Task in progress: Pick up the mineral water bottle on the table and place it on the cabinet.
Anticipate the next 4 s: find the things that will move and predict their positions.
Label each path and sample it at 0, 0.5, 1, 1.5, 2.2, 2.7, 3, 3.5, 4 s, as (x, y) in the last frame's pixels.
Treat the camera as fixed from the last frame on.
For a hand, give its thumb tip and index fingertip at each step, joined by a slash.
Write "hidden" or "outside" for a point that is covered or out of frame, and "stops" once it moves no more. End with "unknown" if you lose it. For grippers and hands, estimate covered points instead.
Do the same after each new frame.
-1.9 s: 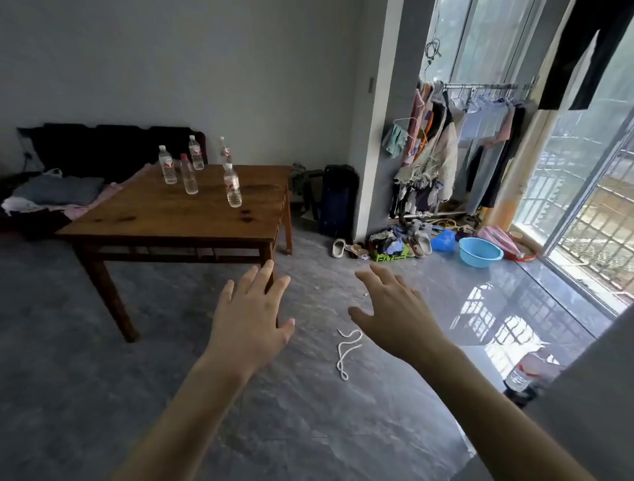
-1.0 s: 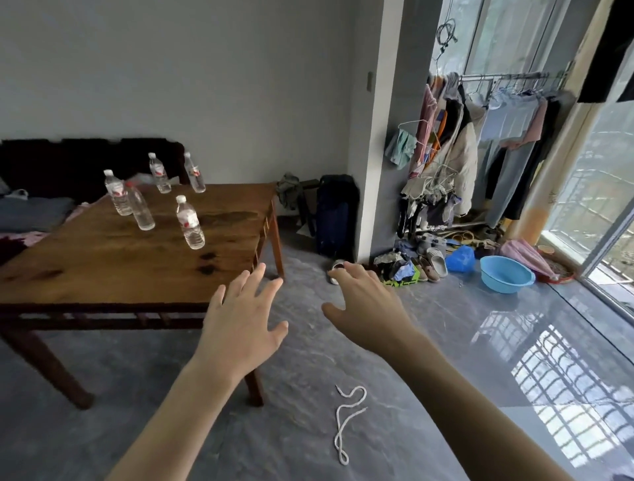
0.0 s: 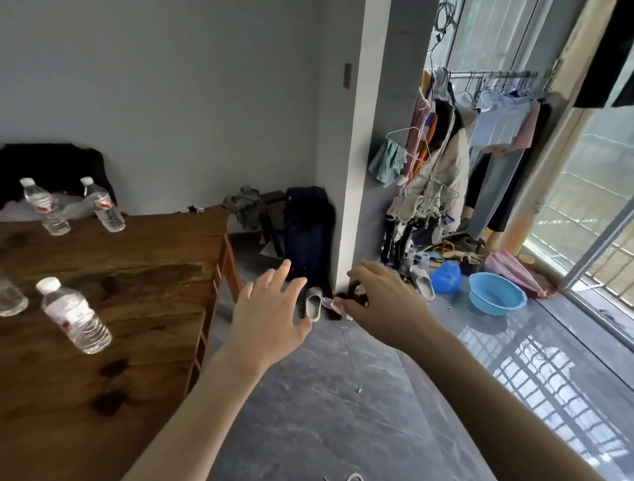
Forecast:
left hand: (313, 312)/(306, 271) (323, 231)/(312, 208) (265, 204)/(248, 190) (218, 202)/(199, 194) (167, 260)/(141, 270) (121, 297)/(91, 314) (109, 309)/(74, 332) (82, 293)/(55, 322) (87, 296)/(58, 312)
right hand: (343, 297)/(347, 273) (344, 216)/(341, 200) (282, 187)/(275, 177) (221, 185)/(213, 178) (153, 240)/(134, 245) (120, 279)/(99, 286) (107, 296)/(87, 303) (105, 307)/(85, 314) (113, 305)/(97, 314)

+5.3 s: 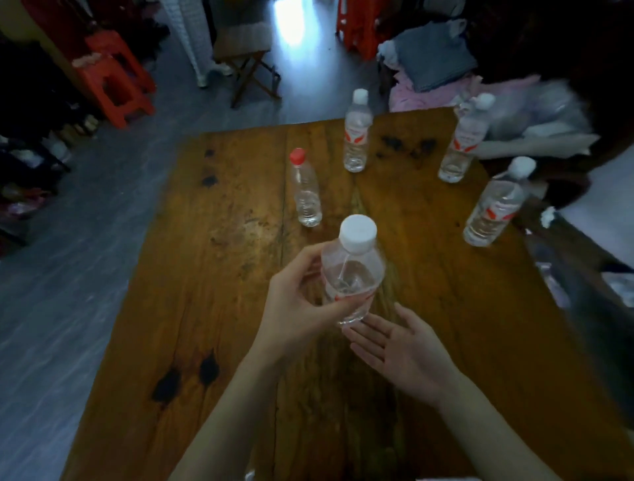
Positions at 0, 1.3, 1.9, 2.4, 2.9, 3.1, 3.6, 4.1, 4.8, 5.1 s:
white-capped water bottle with red and white label: (353, 274) hidden hidden hidden hidden hidden hidden hidden outside outside

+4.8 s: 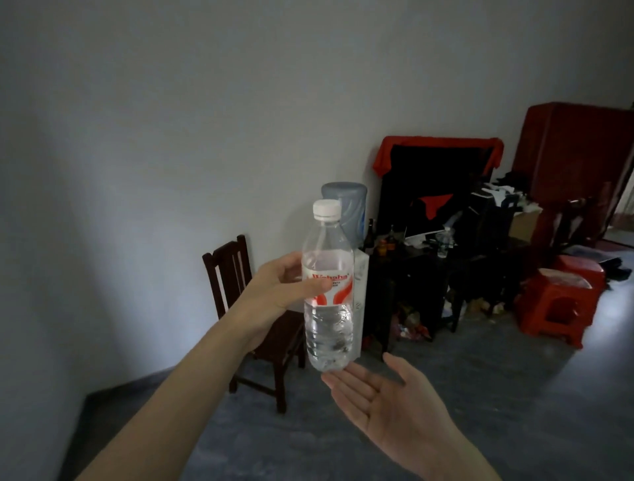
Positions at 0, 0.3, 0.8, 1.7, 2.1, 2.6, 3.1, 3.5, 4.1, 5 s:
white-capped water bottle with red and white label: (328, 288) (338, 248) (365, 211) (414, 201) (403, 202) (397, 216) (399, 222) (397, 237) (404, 240) (406, 234)
left hand: (329, 286)/(328, 262) (341, 244)/(338, 234) (366, 208)/(363, 196) (416, 198)/(412, 191) (405, 200)/(402, 193) (399, 213)/(395, 206) (404, 217)/(396, 213) (402, 231)/(395, 227) (407, 242)/(400, 239) (400, 226)/(395, 219)
right hand: (376, 353)/(336, 371) (377, 300)/(347, 312) (379, 246)/(360, 257) (428, 224)/(412, 231) (416, 222)/(404, 229) (408, 230)/(397, 236) (411, 235)/(403, 239) (408, 247)/(401, 251) (412, 253)/(406, 257) (411, 225)/(413, 227)

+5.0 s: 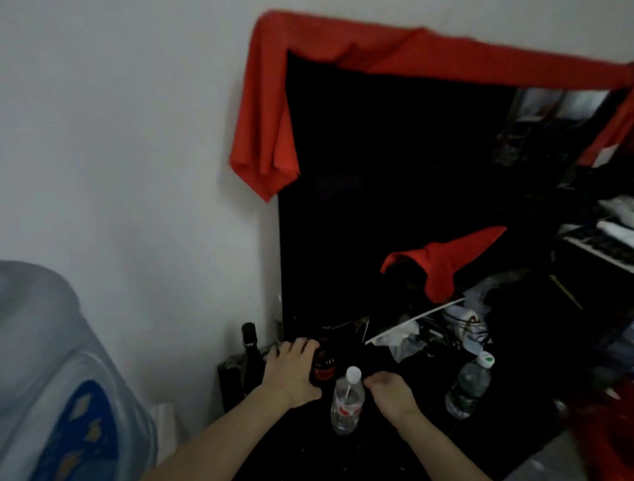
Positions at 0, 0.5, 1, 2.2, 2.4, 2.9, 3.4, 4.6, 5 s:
left hand: (321, 391)/(318, 343) (227, 475)/(232, 381) outside unknown
right hand: (364, 381)/(370, 396) (288, 441)/(317, 369) outside unknown

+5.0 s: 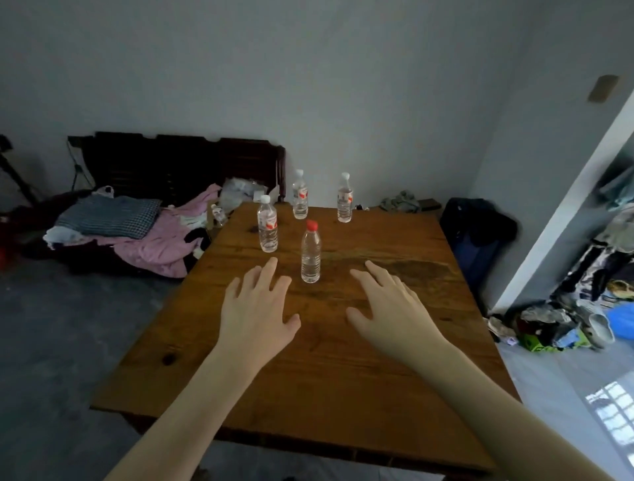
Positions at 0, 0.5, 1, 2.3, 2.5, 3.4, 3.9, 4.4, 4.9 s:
red-capped clear bottle without label: (311, 253) (311, 253) (311, 253) (312, 239) (322, 234) (357, 234) (399, 237) (601, 374) hidden
left hand: (302, 309)/(291, 270) (294, 237)/(287, 216) (297, 240)/(291, 225) (320, 239)/(315, 220) (329, 235)/(327, 214) (368, 223)/(365, 203) (401, 221)/(410, 201) (605, 381)/outside unknown
right hand: (347, 305)/(350, 264) (323, 236)/(329, 214) (317, 235)/(324, 220) (327, 262)/(326, 269) (341, 258)/(329, 267) (374, 249)/(354, 259) (406, 263)/(384, 267) (588, 424)/(536, 402) unknown

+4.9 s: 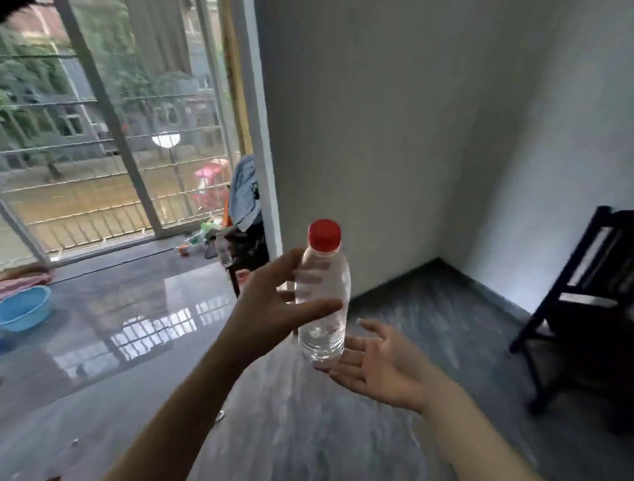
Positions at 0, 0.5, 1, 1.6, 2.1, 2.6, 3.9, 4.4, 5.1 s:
red-capped clear bottle without label: (322, 294) outside outside outside outside outside outside outside outside
left hand: (341, 302)/(329, 257) outside outside outside outside outside outside outside outside
right hand: (351, 329)/(323, 347) outside/(573, 396) outside outside outside outside outside outside outside

